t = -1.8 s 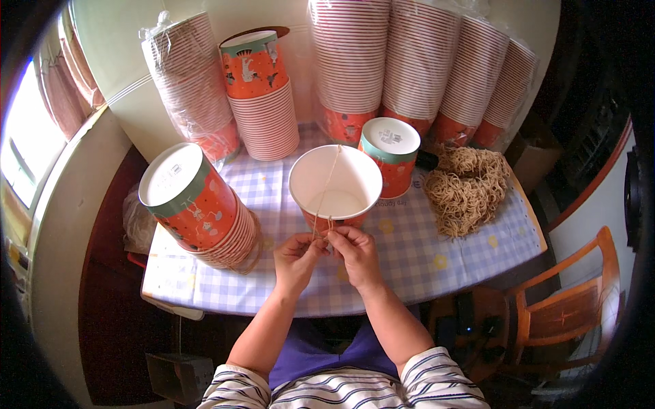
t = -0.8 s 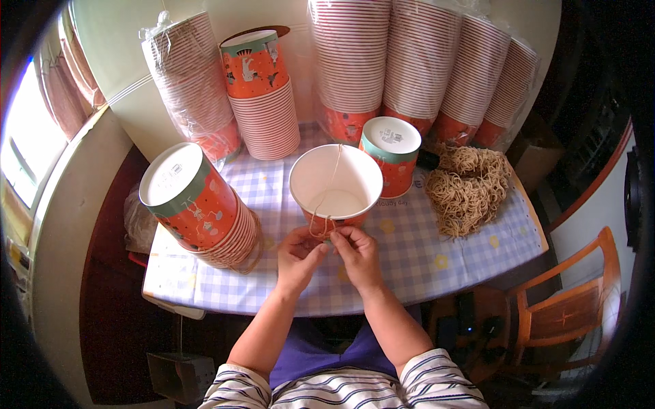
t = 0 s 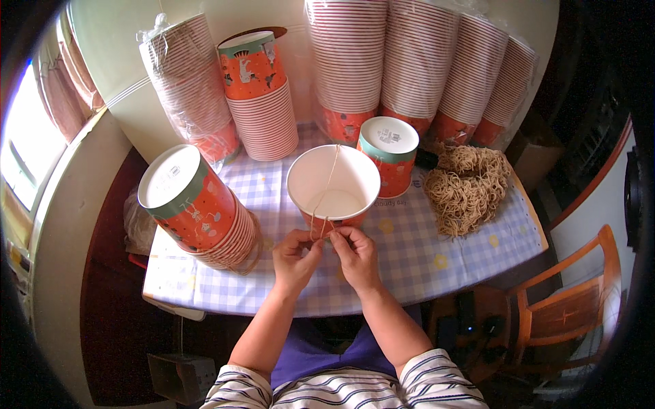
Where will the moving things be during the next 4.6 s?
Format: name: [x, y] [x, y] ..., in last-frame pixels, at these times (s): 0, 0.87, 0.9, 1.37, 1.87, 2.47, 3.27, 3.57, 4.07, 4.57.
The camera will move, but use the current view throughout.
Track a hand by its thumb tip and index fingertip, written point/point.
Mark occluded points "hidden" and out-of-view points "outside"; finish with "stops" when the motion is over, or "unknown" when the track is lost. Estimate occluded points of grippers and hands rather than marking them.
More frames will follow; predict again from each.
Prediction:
right hand: [333, 233]/[330, 234] [331, 235]/[330, 235] [332, 235]/[330, 235] [328, 238]/[327, 237] [329, 237]/[328, 236] [330, 235]/[330, 233] [320, 245]/[318, 240] [321, 243]/[320, 242] [330, 228]/[327, 229] [328, 232]/[326, 229]

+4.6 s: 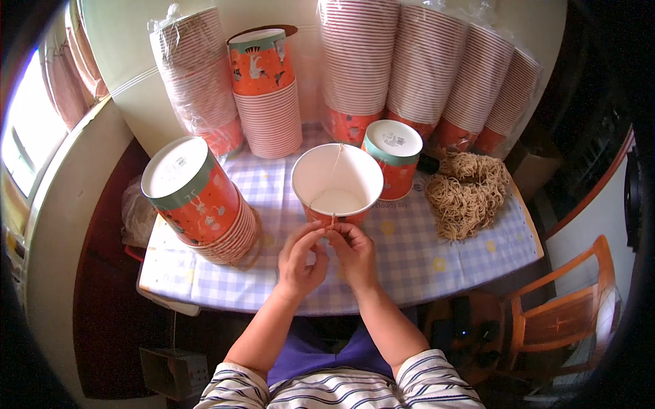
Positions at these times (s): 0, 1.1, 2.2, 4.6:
left hand: [316, 243]/[314, 229] [322, 245]/[324, 236] [319, 241]/[321, 235] [326, 252]/[329, 246]

